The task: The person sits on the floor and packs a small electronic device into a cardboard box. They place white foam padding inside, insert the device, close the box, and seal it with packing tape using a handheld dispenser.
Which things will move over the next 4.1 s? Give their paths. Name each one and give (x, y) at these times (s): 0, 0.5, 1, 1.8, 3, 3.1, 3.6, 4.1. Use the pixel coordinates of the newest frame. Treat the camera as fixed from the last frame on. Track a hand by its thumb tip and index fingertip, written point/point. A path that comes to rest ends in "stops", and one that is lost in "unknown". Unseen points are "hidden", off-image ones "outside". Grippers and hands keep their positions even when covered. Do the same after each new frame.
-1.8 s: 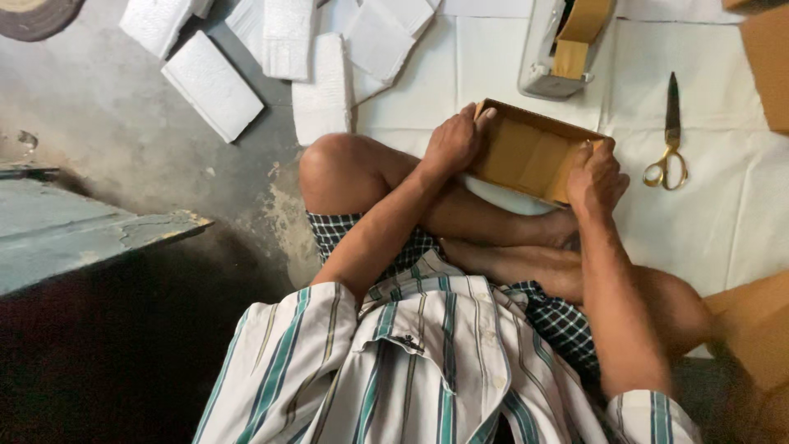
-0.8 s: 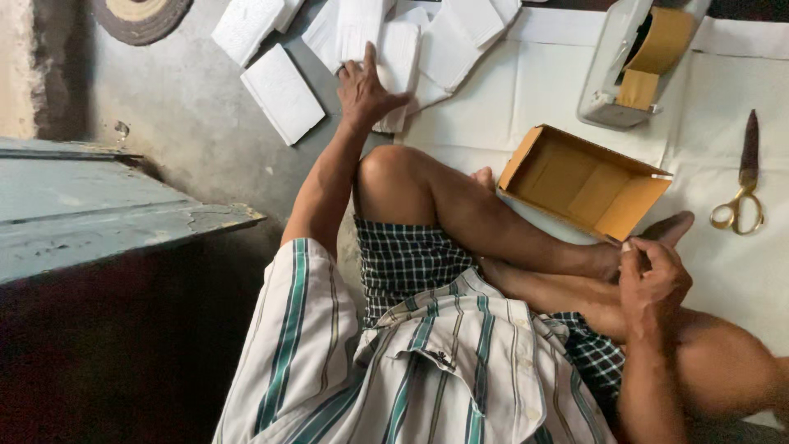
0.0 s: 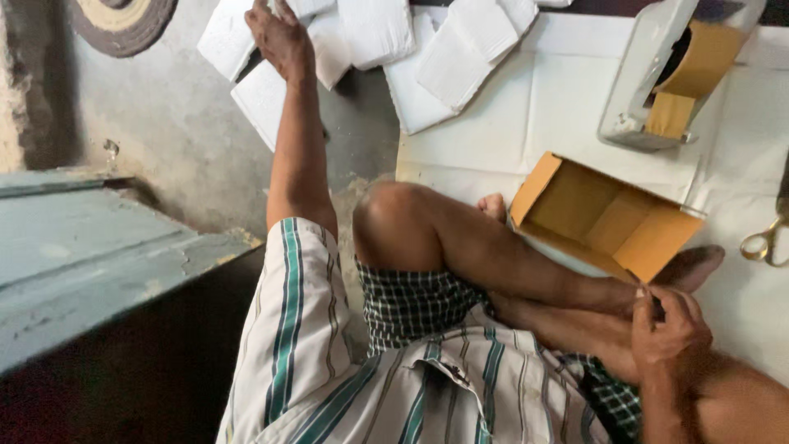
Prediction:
small brown cardboard box: (607, 220) (607, 220) (607, 220) (607, 220) (548, 199) (542, 201) (577, 205) (588, 214)
white foam padding slab: hidden hidden hidden (545, 314) (629, 253) (618, 245) (565, 201) (570, 202)
left hand: outside outside outside (527, 294)/(524, 268) (525, 192)/(516, 165) (521, 196)/(519, 183) (522, 188)/(508, 193) (529, 194)/(517, 190)
right hand: (649, 296)/(653, 298) (640, 281)/(647, 286) (634, 292)/(647, 296) (605, 327)/(619, 295) (702, 270)/(714, 255) (678, 253)/(694, 235) (611, 204)/(661, 182) (528, 222)/(541, 204)

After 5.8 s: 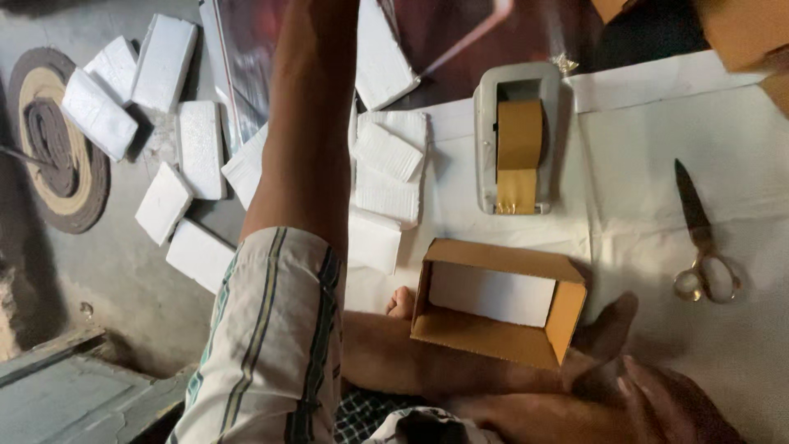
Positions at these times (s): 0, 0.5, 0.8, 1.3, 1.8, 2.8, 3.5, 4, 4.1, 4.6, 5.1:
small brown cardboard box: (498, 302) (498, 302) (498, 302) (498, 302) (498, 302) (498, 302) (498, 302) (504, 253) (503, 246) stops
black ULTRA smartwatch package: hidden hidden hidden (366, 52) (522, 433) outside (553, 400) (502, 291) (495, 268) (489, 255) (495, 269)
right hand: (621, 390)/(630, 365) (625, 401)/(630, 376) (619, 397)/(623, 373) (629, 390)/(636, 367) (543, 431)/(536, 407) outside (602, 439)/(631, 424) (537, 287)/(567, 264) (535, 277)/(564, 254) (524, 259)/(571, 239) (504, 295)/(529, 273)

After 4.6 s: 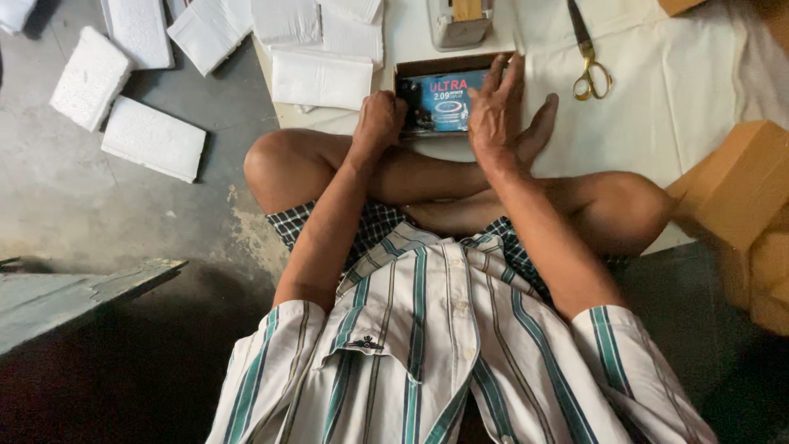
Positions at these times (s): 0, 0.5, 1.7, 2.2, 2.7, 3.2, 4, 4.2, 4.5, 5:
small brown cardboard box: (456, 95) (457, 91) (452, 109) (456, 90) (454, 94) (455, 95) (463, 101) (425, 98) (438, 121) (435, 107)
black ULTRA smartwatch package: (446, 101) (455, 97) (454, 99) (457, 93) (464, 97) (438, 98) (397, 122) (401, 107) (390, 115) (418, 93)
left hand: (400, 98)/(396, 110) (398, 101)/(393, 111) (474, 131)/(509, 93) (473, 128)/(501, 99) (450, 124)/(482, 114) (452, 120)/(481, 106) (464, 144)/(485, 112) (463, 144)/(482, 111) (448, 151)/(464, 122) (469, 152)/(474, 125)
right hand: (475, 97)/(509, 65) (463, 118)/(481, 98) (515, 113)/(526, 112) (517, 99)/(523, 110) (531, 82)/(525, 108) (486, 104)/(508, 109) (407, 106)/(384, 116) (450, 86)/(452, 91) (433, 96)/(411, 102) (407, 112)/(414, 104)

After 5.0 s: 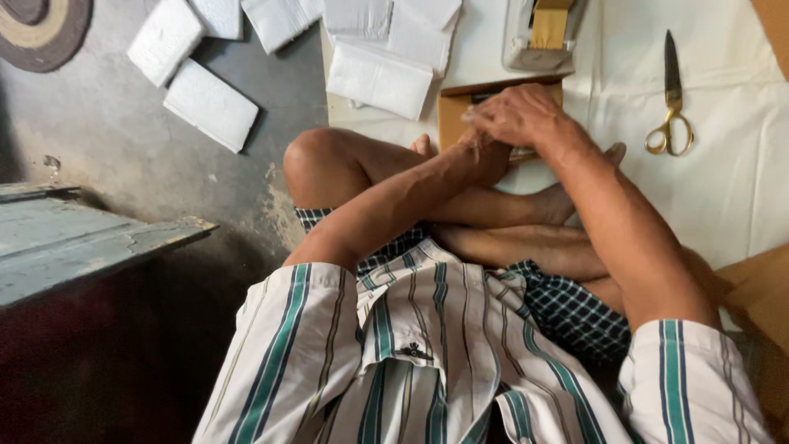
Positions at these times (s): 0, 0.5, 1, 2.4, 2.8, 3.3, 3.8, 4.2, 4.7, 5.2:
small brown cardboard box: (493, 121) (494, 115) (513, 102) (562, 136) (519, 207) (512, 208) (535, 143) (551, 124) (559, 118) (545, 171)
brown packing tape strip: (549, 28) (549, 28) (549, 28) (549, 28) (549, 28) (549, 28) (549, 28) (565, 13) (584, 28) (576, 64)
left hand: (516, 172)/(526, 147) (498, 175)/(513, 155) (497, 153)/(503, 143) (557, 151)/(512, 124) (529, 180)/(508, 143) (522, 180)/(507, 151) (549, 109)/(545, 105) (565, 87)/(549, 55) (565, 77)/(543, 53) (552, 137)/(512, 108)
right hand: (466, 119)/(473, 113) (493, 106)/(505, 103) (502, 127)/(512, 107) (576, 131)/(582, 122) (516, 203)/(562, 172) (515, 203)/(532, 166) (586, 25)/(590, 48) (572, 1)/outside (591, 69)/(591, 73) (586, 99)/(603, 94)

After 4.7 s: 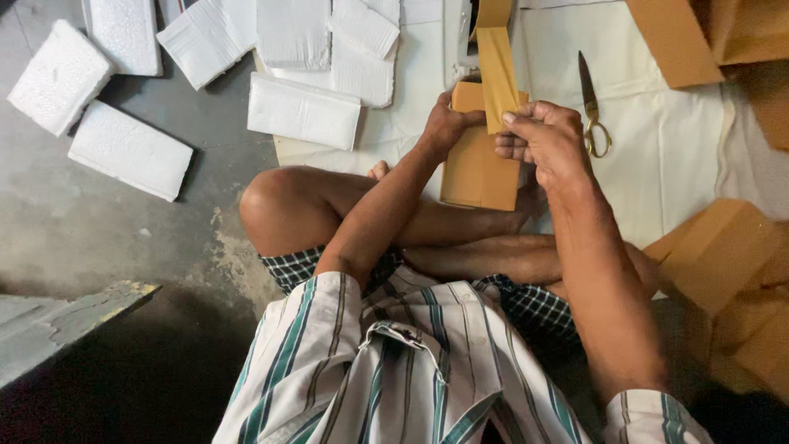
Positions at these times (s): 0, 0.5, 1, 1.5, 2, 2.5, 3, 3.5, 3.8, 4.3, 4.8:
small brown cardboard box: (483, 150) (477, 201) (486, 199) (483, 199) (486, 198) (485, 196) (485, 195) (499, 184) (488, 166) (463, 170) (464, 175)
grey tape dispenser: (475, 35) (475, 35) (475, 35) (475, 35) (475, 35) (475, 35) (475, 35) (479, 39) (480, 14) (550, 87) (550, 87)
brown packing tape strip: (498, 79) (493, 109) (490, 116) (488, 118) (491, 118) (493, 110) (495, 101) (514, 72) (508, 67) (479, 91) (480, 108)
left hand: (484, 115)/(462, 92) (480, 171)/(441, 144) (487, 172)/(458, 147) (487, 172)/(457, 147) (490, 170)/(456, 144) (488, 164)/(462, 141) (475, 141)/(466, 138) (419, 51)/(479, 64) (410, 7)/(467, 35) (467, 181)/(454, 130) (468, 186)/(451, 145)
right hand: (507, 114)/(507, 117) (505, 137)/(518, 132) (500, 147)/(513, 146) (496, 150)/(513, 146) (494, 154)/(510, 163) (487, 150)/(500, 144) (491, 147)/(506, 148) (502, 151)/(506, 129) (487, 150)/(512, 123) (464, 177)/(492, 146) (461, 166)/(481, 147)

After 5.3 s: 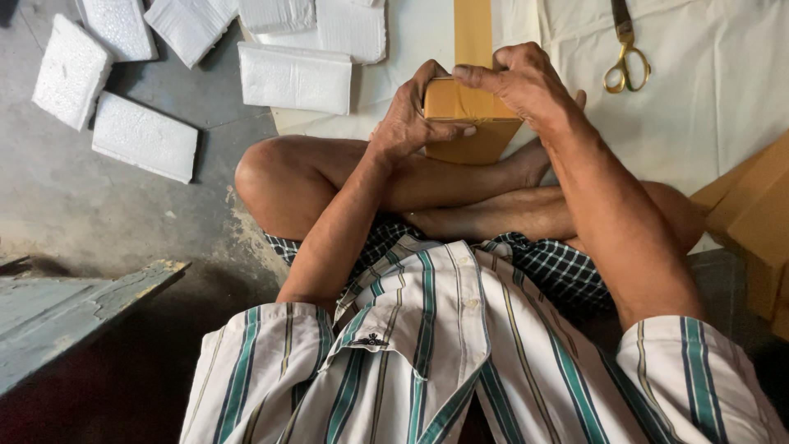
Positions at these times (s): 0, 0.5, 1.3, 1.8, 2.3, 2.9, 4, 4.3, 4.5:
small brown cardboard box: (471, 120) (473, 117) (470, 130) (467, 143) (466, 139) (465, 131) stops
grey tape dispenser: outside outside outside (455, 11) (444, 31) stops
brown packing tape strip: (473, 44) (474, 42) (463, 70) (463, 88) (462, 97) (461, 105) (462, 109) (466, 110) (464, 103)
left hand: (471, 133)/(448, 89) (473, 127)/(454, 85) (446, 101)/(433, 79) (453, 44)/(441, 60) (443, 79)/(434, 89) (432, 60)/(445, 78) (430, 60)/(442, 74) (438, 62)/(441, 76) (437, 60)/(441, 76)
right hand: (458, 78)/(492, 91) (532, 93)/(563, 101) (504, 111)/(578, 96) (501, 134)/(551, 86) (499, 144)/(503, 96) (508, 138)/(515, 91) (506, 136)/(512, 95) (492, 149)/(515, 103) (436, 201)/(468, 139)

